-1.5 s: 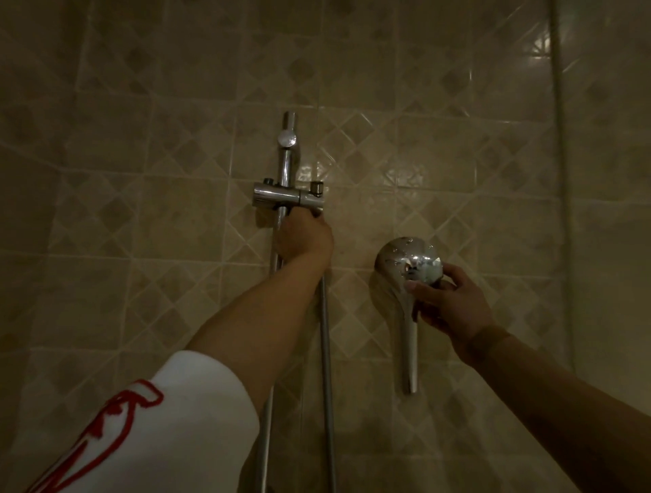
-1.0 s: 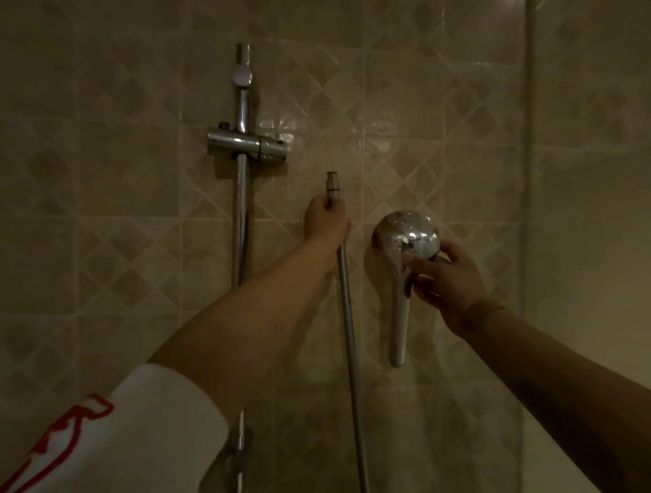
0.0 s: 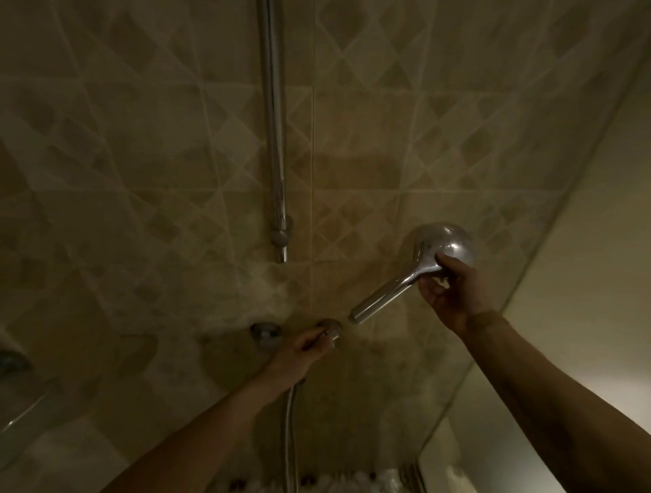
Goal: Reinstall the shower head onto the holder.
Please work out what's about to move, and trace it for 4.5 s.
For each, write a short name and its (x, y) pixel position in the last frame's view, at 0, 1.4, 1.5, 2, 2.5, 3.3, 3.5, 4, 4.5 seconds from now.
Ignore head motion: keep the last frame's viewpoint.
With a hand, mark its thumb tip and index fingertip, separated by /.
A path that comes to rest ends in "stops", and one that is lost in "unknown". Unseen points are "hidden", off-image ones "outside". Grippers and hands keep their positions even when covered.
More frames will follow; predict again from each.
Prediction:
chrome handheld shower head: (423, 266) (386, 319) (383, 318) (383, 331) (392, 346) (391, 341) (387, 340) (395, 367) (393, 359)
flexible metal shower hose: (289, 427) outside outside outside outside outside stops
left hand: (330, 338)/(338, 332) (307, 367)/(317, 363) (303, 367)/(312, 366) (301, 371)/(305, 374) (306, 374)/(313, 373) (307, 372)/(316, 371) (302, 371)/(304, 375) (306, 381)/(313, 368) (302, 376)/(308, 365)
right hand: (431, 257)/(433, 256) (423, 321)/(411, 302) (424, 315)/(414, 304) (418, 303)/(409, 311) (426, 316)/(417, 302) (431, 331)/(414, 324) (429, 334)/(413, 327) (426, 336)/(416, 338) (428, 326)/(419, 344)

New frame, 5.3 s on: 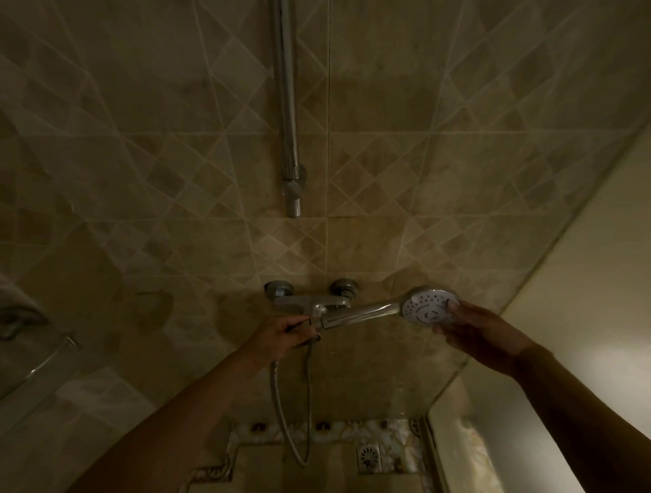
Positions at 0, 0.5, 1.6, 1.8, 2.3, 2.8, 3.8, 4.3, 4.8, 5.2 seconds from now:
chrome handheld shower head: (403, 307) (407, 330) (398, 315) (401, 324) (409, 330) (408, 321) (406, 342) (412, 335) (411, 322) (409, 323)
flexible metal shower hose: (293, 451) (289, 452) (288, 452) (283, 456) (290, 455) (295, 459) (284, 459) (289, 462) (288, 465) (281, 465)
left hand: (312, 331)/(321, 321) (314, 338)/(320, 327) (309, 334)/(315, 326) (311, 339)/(316, 326) (318, 339)/(321, 325) (314, 340)/(323, 327) (311, 345)/(319, 328) (312, 341)/(319, 325) (317, 338)/(325, 328) (323, 339)/(328, 330)
right hand: (445, 305)/(432, 306) (443, 298)/(428, 300) (443, 315)/(427, 308) (439, 304)/(430, 317) (456, 301)/(436, 302) (443, 306)/(430, 312) (439, 312)/(424, 309) (476, 309)/(452, 307) (458, 290)/(429, 315) (449, 304)/(446, 350)

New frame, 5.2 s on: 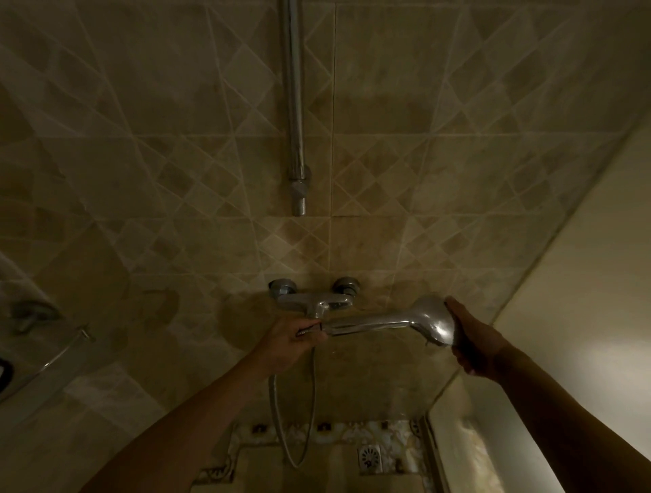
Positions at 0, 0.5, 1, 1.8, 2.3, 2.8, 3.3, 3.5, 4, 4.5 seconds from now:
chrome handheld shower head: (411, 319) (415, 330) (415, 271) (477, 304) (563, 320) (595, 331) (615, 325) (624, 316) outside outside
flexible metal shower hose: (288, 455) (277, 458) (311, 423) (368, 449) (394, 483) outside outside outside outside outside
chrome faucet lever: (318, 312) (318, 312) (318, 312) (318, 312) (312, 341) (318, 354) (321, 350) (320, 349) (319, 346) (315, 343)
left hand: (328, 335)/(332, 326) (330, 342)/(330, 322) (349, 330)/(358, 319) (319, 328)/(305, 335) (314, 342)/(305, 343) (313, 352)/(306, 344) (308, 359)/(305, 335) (307, 360)/(303, 336) (307, 358)/(304, 339) (304, 356)/(303, 338)
right hand: (449, 300)/(447, 345) (446, 320)/(432, 343) (406, 282)/(407, 268) (486, 301)/(467, 309) (573, 318)/(538, 329) (606, 330)/(564, 338) (632, 322)/(573, 334) (640, 308)/(582, 327) outside/(646, 311) outside

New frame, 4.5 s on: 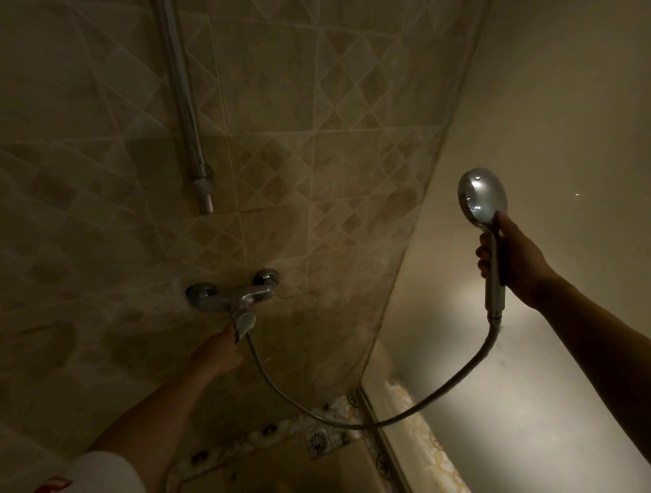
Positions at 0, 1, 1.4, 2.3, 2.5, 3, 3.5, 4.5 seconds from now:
chrome handheld shower head: (488, 225) (488, 234) (488, 231) (446, 213) (436, 209) (417, 209) (375, 187) outside
flexible metal shower hose: (361, 427) (347, 438) (346, 439) (335, 415) (334, 407) (336, 393) (365, 373) (306, 183)
left hand: (235, 350)/(232, 334) (236, 347)/(235, 335) (236, 346)/(235, 336) (234, 345)/(237, 335) (228, 343)/(232, 329) (225, 344)/(233, 327) (250, 290)/(240, 291) outside
right hand: (494, 217)/(480, 241) (496, 225)/(479, 257) (495, 223)/(478, 252) (450, 204)/(436, 226) (440, 199)/(427, 221) (422, 199)/(409, 218) (364, 192)/(371, 185) (295, 22)/(290, 3)

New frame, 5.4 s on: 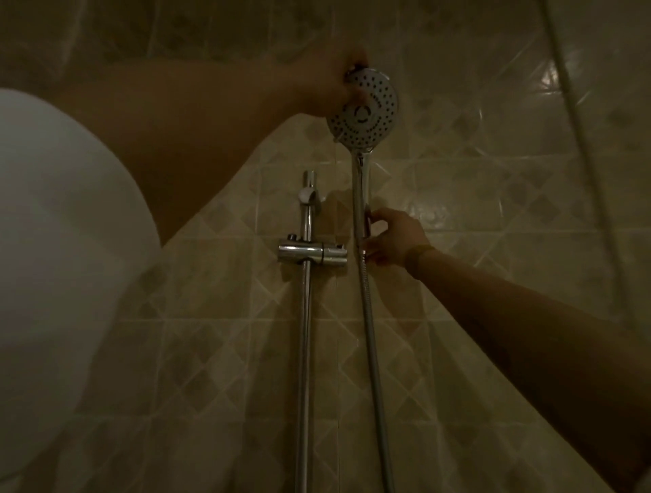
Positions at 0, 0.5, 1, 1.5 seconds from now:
chrome handheld shower head: (361, 147) (347, 139) (349, 161) (357, 161)
flexible metal shower hose: (376, 381) (359, 372) (347, 379) (349, 397)
left hand: (368, 95)/(366, 67) (353, 87)/(359, 57) (356, 111)/(364, 79) (352, 151)/(362, 74)
right hand: (363, 248)/(362, 225) (343, 241)/(347, 216) (338, 252)/(342, 239) (353, 267)/(357, 246)

